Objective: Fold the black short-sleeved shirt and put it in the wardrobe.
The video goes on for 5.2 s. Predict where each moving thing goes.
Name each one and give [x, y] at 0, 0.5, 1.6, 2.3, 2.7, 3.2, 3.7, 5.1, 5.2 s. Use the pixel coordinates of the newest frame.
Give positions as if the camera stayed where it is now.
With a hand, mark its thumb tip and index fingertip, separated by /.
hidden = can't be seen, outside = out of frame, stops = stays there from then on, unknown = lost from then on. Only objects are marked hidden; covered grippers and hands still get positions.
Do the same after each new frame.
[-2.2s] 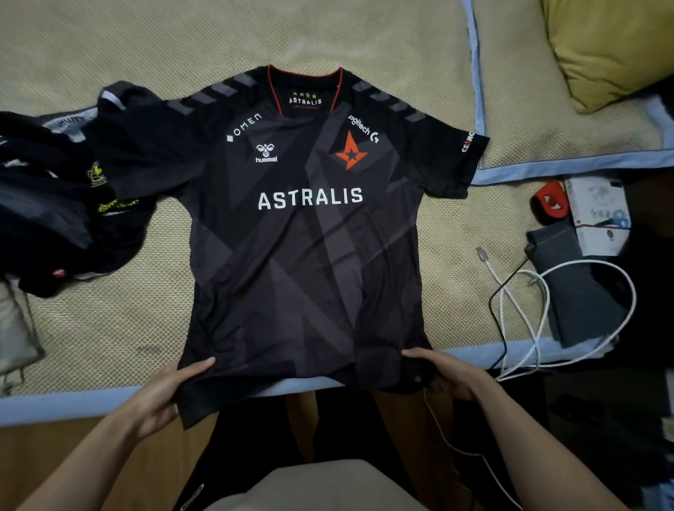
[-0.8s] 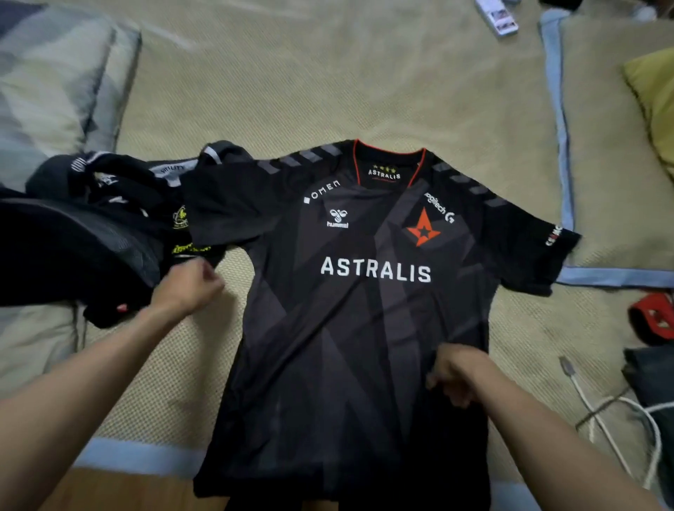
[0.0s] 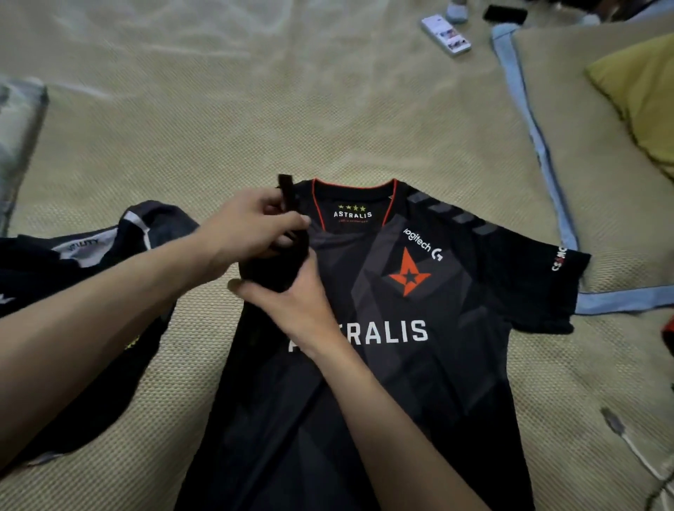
black Astralis jersey with red collar trim: [363, 353] [401, 346] [403, 347] [419, 338] [416, 354] [439, 382] [456, 428] [451, 410] [446, 411]
left hand: [307, 218]/[305, 222] [356, 237]/[382, 209] [356, 222]/[360, 205] [408, 186]/[406, 176] [429, 242]/[427, 231] outside outside outside outside
right hand: [229, 281]/[278, 240] [469, 325]/[465, 318] [506, 310]/[495, 302] [580, 269]/[572, 268] [567, 304]/[596, 303] [512, 496]/[532, 487] outside outside outside

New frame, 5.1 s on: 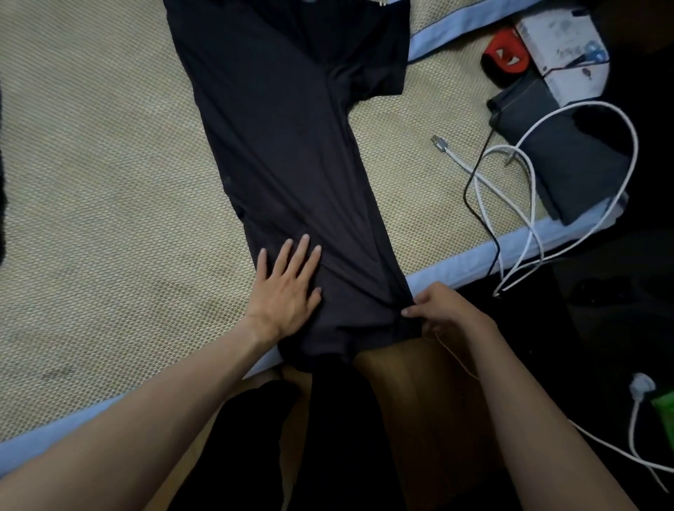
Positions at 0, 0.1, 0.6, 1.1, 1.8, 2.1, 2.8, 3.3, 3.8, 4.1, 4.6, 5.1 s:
black Astralis jersey with red collar trim: [300, 169] [298, 172] [294, 159] [296, 177] [292, 175] [295, 153] [295, 129] [275, 122] [267, 80] outside [279, 133] [288, 149]
left hand: [319, 286]/[314, 246] [311, 302]/[304, 261] [281, 328]/[268, 337] [279, 368]/[266, 381] [220, 184]/[214, 201] [245, 146]/[234, 129] [317, 50]/[306, 18] [179, 16]/[178, 40] outside outside [223, 180]/[245, 169] [224, 39]/[220, 36]
right hand: [403, 313]/[413, 318] [403, 313]/[415, 323] [392, 318]/[411, 317] [401, 329]/[394, 324] [355, 215]/[370, 213] [366, 169]/[359, 175] [380, 23]/[382, 16] [314, 24]/[323, 18] outside outside [337, 125]/[324, 103] [312, 48]/[313, 41]

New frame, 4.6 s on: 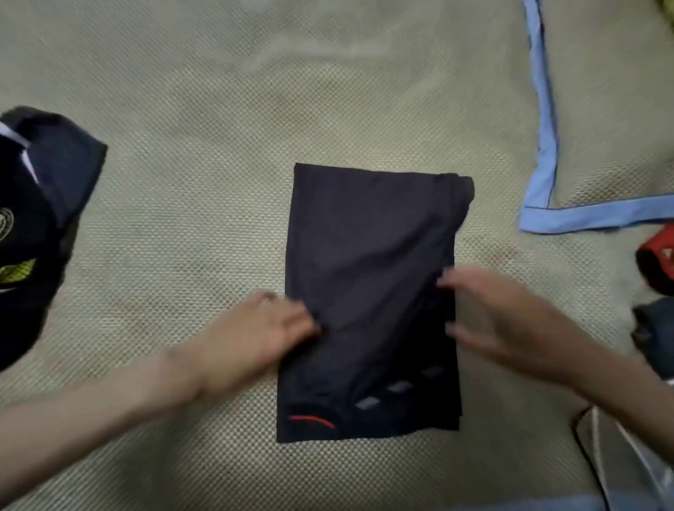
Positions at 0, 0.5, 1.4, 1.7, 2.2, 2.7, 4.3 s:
black Astralis jersey with red collar trim: [371, 303] [372, 306] [373, 382] [372, 388] outside hidden hidden
left hand: [288, 350]/[317, 334] [343, 187]/[340, 180] [351, 345]/[342, 298] [323, 377]/[281, 330] [167, 467]/[181, 433] unknown
right hand: [448, 328]/[437, 287] [439, 209]/[442, 201] [378, 338]/[399, 298] [419, 361]/[463, 356] [391, 422]/[393, 391] unknown

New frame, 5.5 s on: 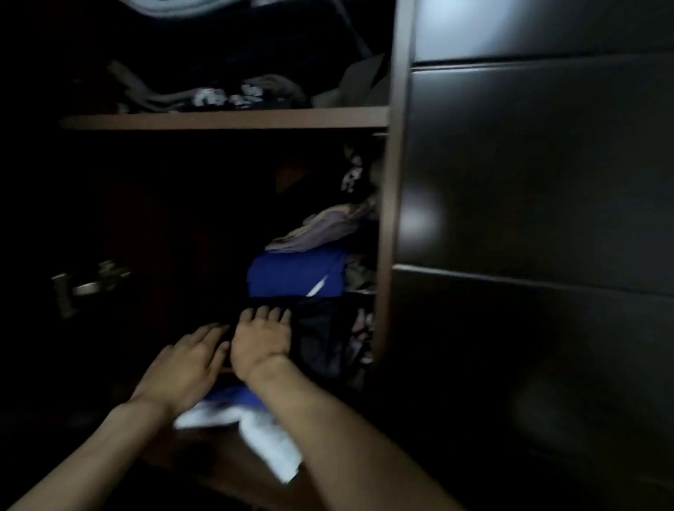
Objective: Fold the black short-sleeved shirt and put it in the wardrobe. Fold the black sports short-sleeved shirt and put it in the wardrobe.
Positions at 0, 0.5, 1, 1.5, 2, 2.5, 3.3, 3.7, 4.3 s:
black Astralis jersey with red collar trim: [300, 337] outside hidden hidden hidden hidden hidden hidden hidden

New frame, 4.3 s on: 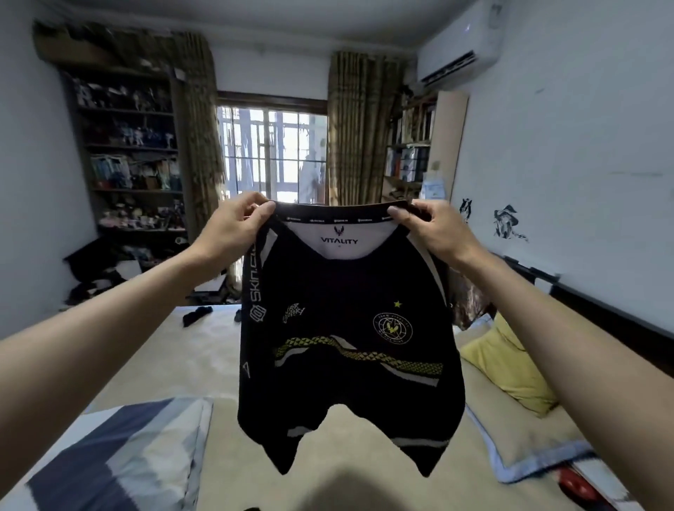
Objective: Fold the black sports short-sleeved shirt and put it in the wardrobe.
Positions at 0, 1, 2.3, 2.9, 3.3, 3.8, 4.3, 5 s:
black Vitality jersey with yellow chevron: [348, 337] outside outside outside outside outside outside outside
left hand: [273, 203]/[275, 217] [298, 502]/[274, 509] [307, 435]/[300, 426] [366, 465]/[360, 446] [366, 465]/[361, 445] [370, 465]/[364, 448] [368, 462]/[361, 445] [280, 482]/[263, 479]
right hand: [390, 207]/[404, 229] [418, 507]/[411, 508] [345, 438]/[361, 439] [389, 456]/[397, 453] [430, 491]/[435, 491] [428, 480]/[438, 477] [423, 459]/[428, 460] [352, 467]/[359, 448]

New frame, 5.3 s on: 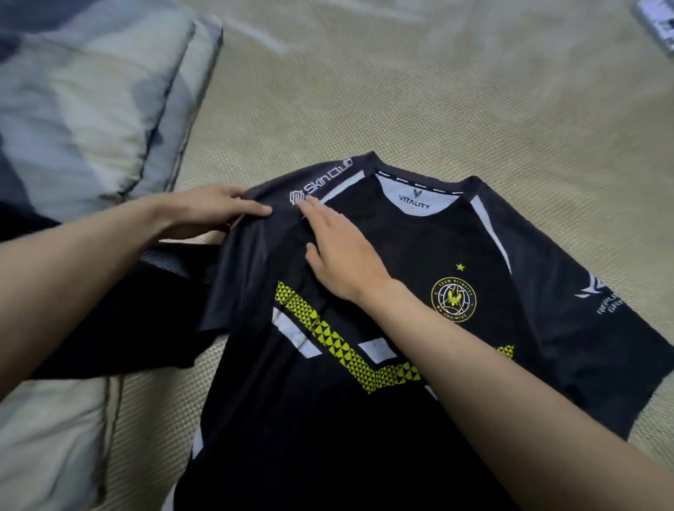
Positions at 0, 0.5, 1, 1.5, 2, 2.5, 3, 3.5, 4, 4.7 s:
black Vitality jersey with yellow chevron: [374, 358] [356, 360] [345, 365] [344, 370] [350, 372] [347, 398] [365, 400] [365, 409] [364, 393] [383, 402]
left hand: [274, 214]/[274, 222] [188, 265]/[213, 246] [109, 171]/[123, 194] [175, 236]/[179, 234] [130, 253]/[133, 266] [174, 415]/[160, 409] outside [152, 359]/[140, 353] [202, 228]/[202, 231] [428, 293]/[453, 264]
right hand: [311, 246]/[302, 200] [275, 193]/[272, 190] [201, 197]/[215, 184] [195, 190]/[182, 187] [173, 176]/[165, 172] [288, 361]/[291, 348] outside outside [389, 393]/[404, 371] [474, 388]/[506, 371]

